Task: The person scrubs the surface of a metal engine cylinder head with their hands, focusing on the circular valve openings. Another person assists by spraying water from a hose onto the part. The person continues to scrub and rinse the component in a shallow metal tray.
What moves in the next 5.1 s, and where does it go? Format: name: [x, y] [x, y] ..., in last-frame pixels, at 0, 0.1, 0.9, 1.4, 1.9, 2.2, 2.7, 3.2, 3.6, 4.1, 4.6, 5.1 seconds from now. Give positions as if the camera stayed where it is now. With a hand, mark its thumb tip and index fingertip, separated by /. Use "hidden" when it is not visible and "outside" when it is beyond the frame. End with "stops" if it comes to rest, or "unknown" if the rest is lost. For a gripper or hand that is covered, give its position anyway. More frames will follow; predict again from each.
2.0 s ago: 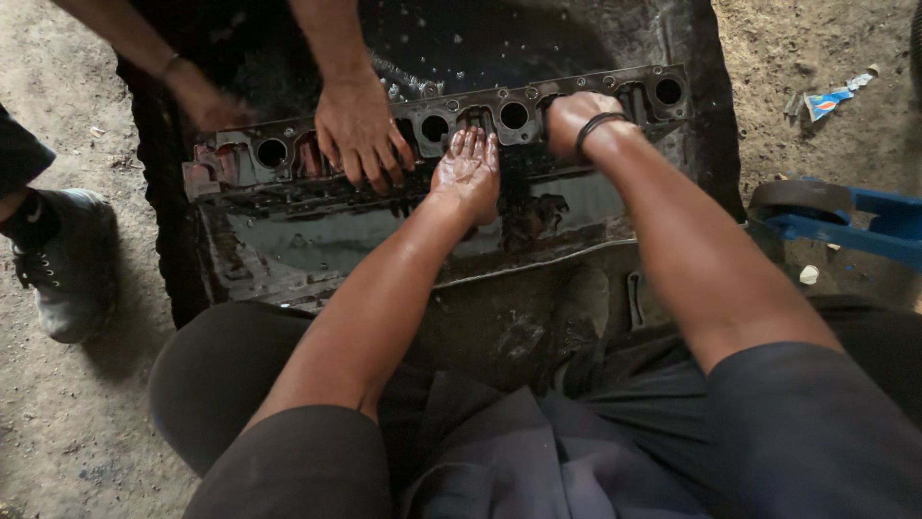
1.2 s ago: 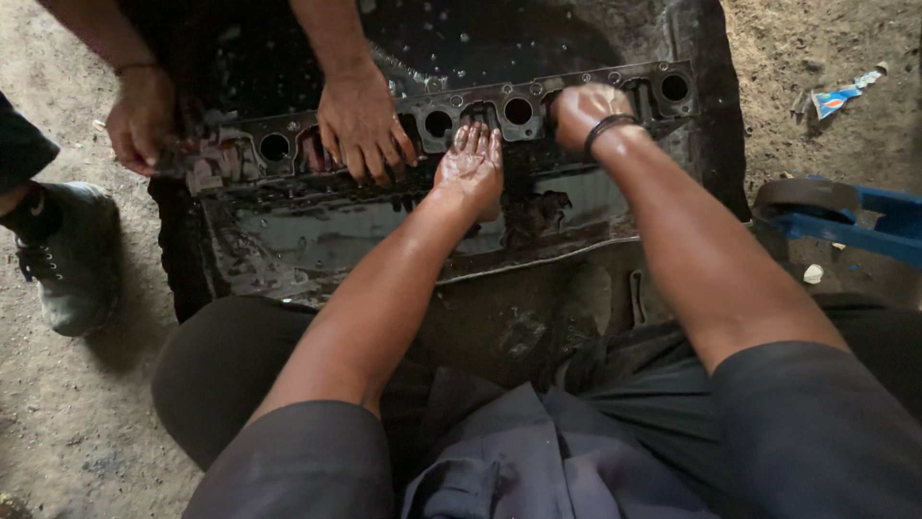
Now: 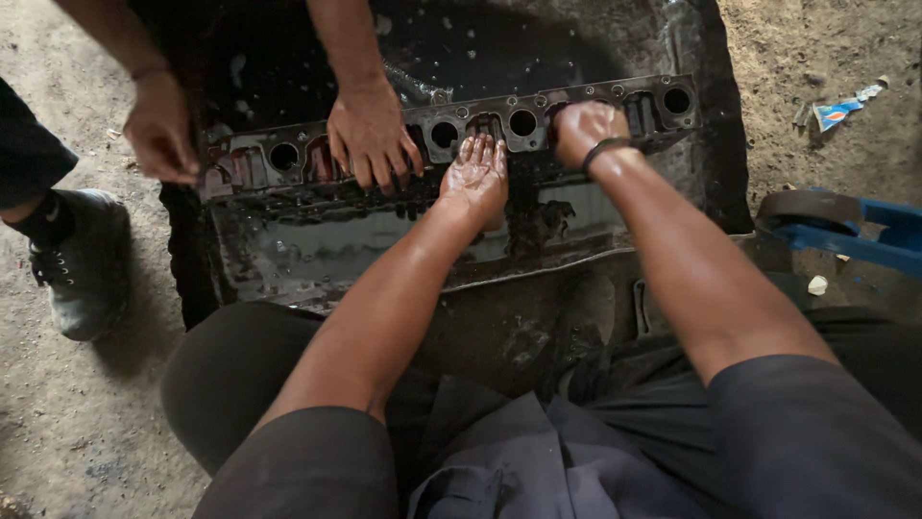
left hand: [491, 186]/[489, 148] [488, 178]/[482, 141] [489, 175]/[482, 142] [494, 175]/[491, 139] [491, 192]/[489, 145] [495, 167]/[493, 143] [490, 196]/[488, 147] [493, 173]/[491, 141] [491, 191]/[491, 138] stops
right hand: [566, 134]/[565, 131] [565, 144]/[567, 141] [566, 146]/[573, 138] [564, 132]/[568, 130] [565, 144]/[571, 142] [564, 144]/[570, 140] [566, 135]/[573, 131] [567, 140]/[561, 137] [566, 137]/[567, 137] [575, 144]/[563, 144] [579, 202]/[585, 201] [534, 225]/[538, 221]

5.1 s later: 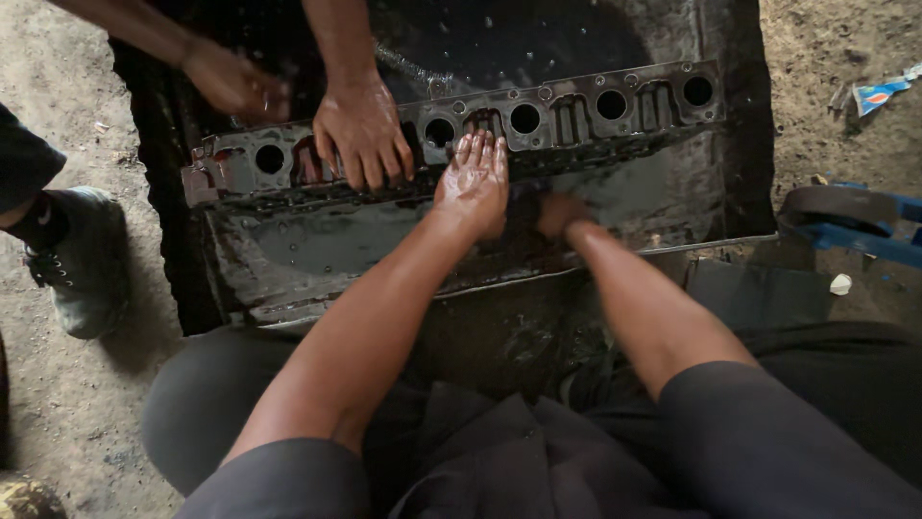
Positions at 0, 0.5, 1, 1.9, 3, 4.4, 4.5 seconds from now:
small dark piece of sandpaper: hidden hidden hidden [503, 175] [507, 109] [533, 137] [533, 139]
left hand: [493, 204]/[495, 136] [489, 201]/[496, 138] [493, 202]/[491, 174] [508, 177]/[498, 167] [458, 171]/[455, 110] stops
right hand: [548, 223]/[552, 218] [527, 239]/[532, 231] [543, 208]/[551, 205] [506, 183]/[511, 169] [504, 129]/[507, 127] [534, 148]/[538, 134] [535, 149]/[541, 136]

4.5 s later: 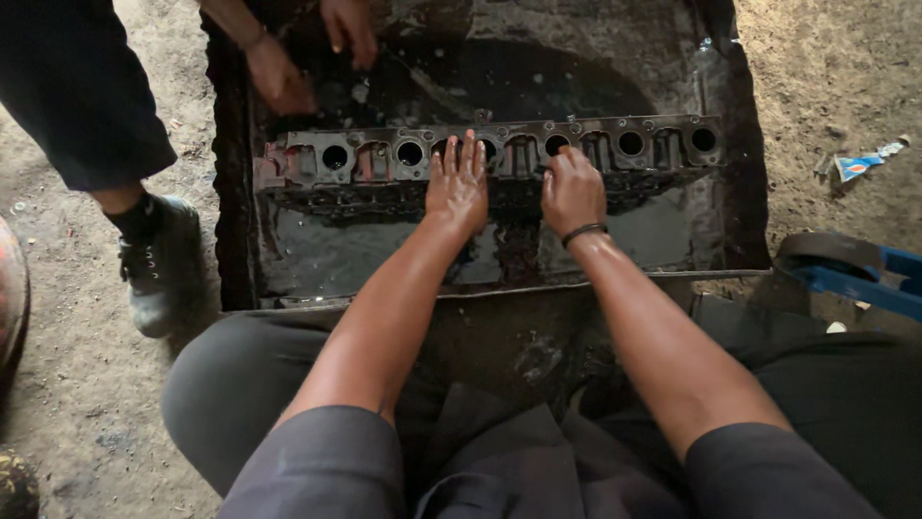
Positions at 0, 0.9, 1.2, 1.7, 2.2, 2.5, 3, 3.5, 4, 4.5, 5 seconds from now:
small dark piece of sandpaper: [546, 164] [544, 171] [543, 171] [543, 173] [542, 173] [543, 174] [545, 175] [553, 163] [542, 131] [544, 130] hidden
left hand: [475, 193]/[479, 141] [481, 184]/[479, 142] [471, 198]/[477, 146] [481, 188]/[481, 140] [475, 183]/[457, 131] [467, 186]/[448, 136] [450, 166]/[448, 134] [457, 166]/[452, 126] [485, 186]/[450, 115] [483, 191]/[454, 120] [462, 171]/[457, 129]
right hand: [547, 172]/[552, 162] [550, 174]/[552, 162] [549, 173]/[551, 163] [549, 173]/[552, 164] [550, 176]/[551, 166] [550, 176]/[553, 166] [550, 176]/[553, 166] [560, 163]/[562, 159] [550, 133]/[555, 124] [550, 134]/[555, 127] [524, 202]/[525, 198]

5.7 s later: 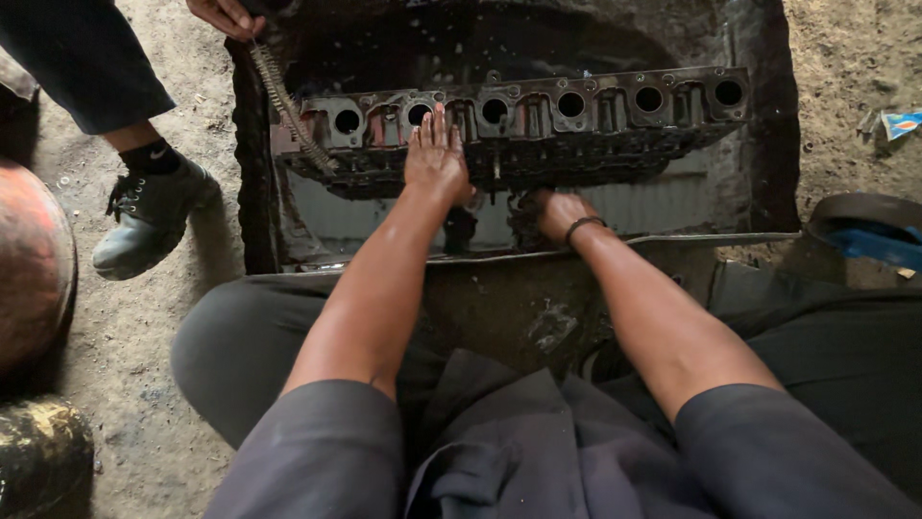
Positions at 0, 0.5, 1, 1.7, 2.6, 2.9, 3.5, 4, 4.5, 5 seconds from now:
small dark piece of sandpaper: hidden hidden hidden hidden hidden [544, 176] [517, 143] [509, 121] [497, 119] [498, 122]
left hand: [473, 194]/[453, 122] [457, 177]/[453, 117] [453, 178]/[457, 120] [456, 180]/[457, 124] [489, 143]/[463, 117] [506, 119]/[503, 122] [503, 115]/[500, 104] [503, 131]/[505, 118] [504, 127]/[509, 124] [511, 118]/[506, 121]
right hand: [543, 216]/[537, 206] [543, 223]/[542, 209] [542, 224]/[540, 209] [559, 200]/[555, 200] [574, 214]/[588, 208] [543, 182]/[545, 178] [521, 149]/[522, 146] [514, 116]/[519, 114] [508, 114]/[521, 125] [497, 114]/[519, 126]

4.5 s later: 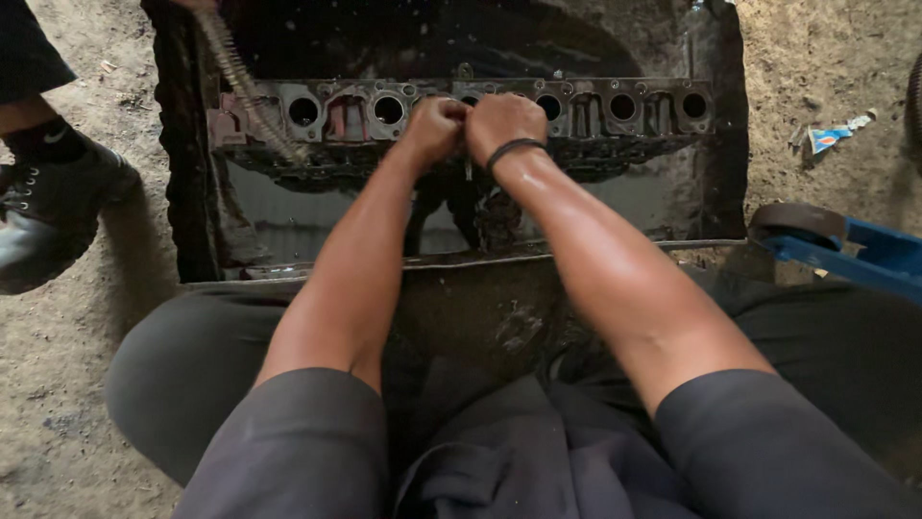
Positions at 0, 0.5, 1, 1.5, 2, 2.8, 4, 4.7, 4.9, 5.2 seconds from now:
right hand: [479, 110]/[491, 122] [468, 108]/[489, 122] [470, 114]/[491, 114] [467, 106]/[485, 107] [464, 106]/[494, 128] [473, 114]/[481, 113] [472, 111]/[487, 112] [466, 107]/[480, 108] [469, 112]/[497, 122] [477, 119]/[476, 106]

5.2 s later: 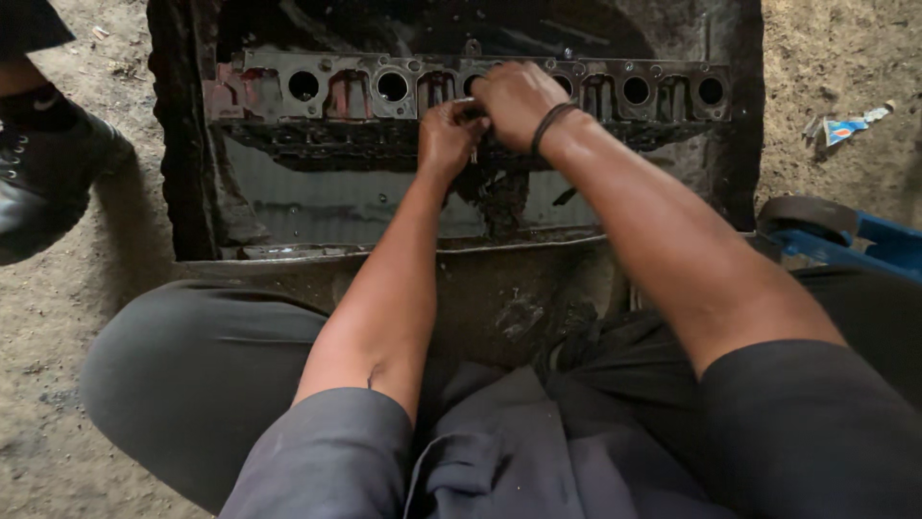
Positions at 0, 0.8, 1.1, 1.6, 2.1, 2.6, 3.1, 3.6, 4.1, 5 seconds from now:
dark wet rag: [500, 200] [500, 200] [500, 200] [500, 200] [500, 200] [500, 200] [500, 200] [500, 200] [496, 199] [501, 75]
left hand: [487, 122]/[481, 107] [485, 121]/[481, 112] [480, 124]/[479, 108] [484, 128]/[479, 111] [483, 124]/[481, 107] [484, 119]/[476, 94] [474, 87]/[475, 95] [478, 201]/[479, 207] [458, 211]/[457, 219] [467, 77]/[454, 88]
right hand: [486, 112]/[485, 98] [478, 97]/[506, 112] [471, 109]/[491, 97] [482, 103]/[510, 110] [478, 102]/[494, 101] [521, 81]/[515, 92] [520, 117]/[503, 147] [518, 172]/[506, 175] [505, 197]/[511, 195] [503, 92]/[498, 73]

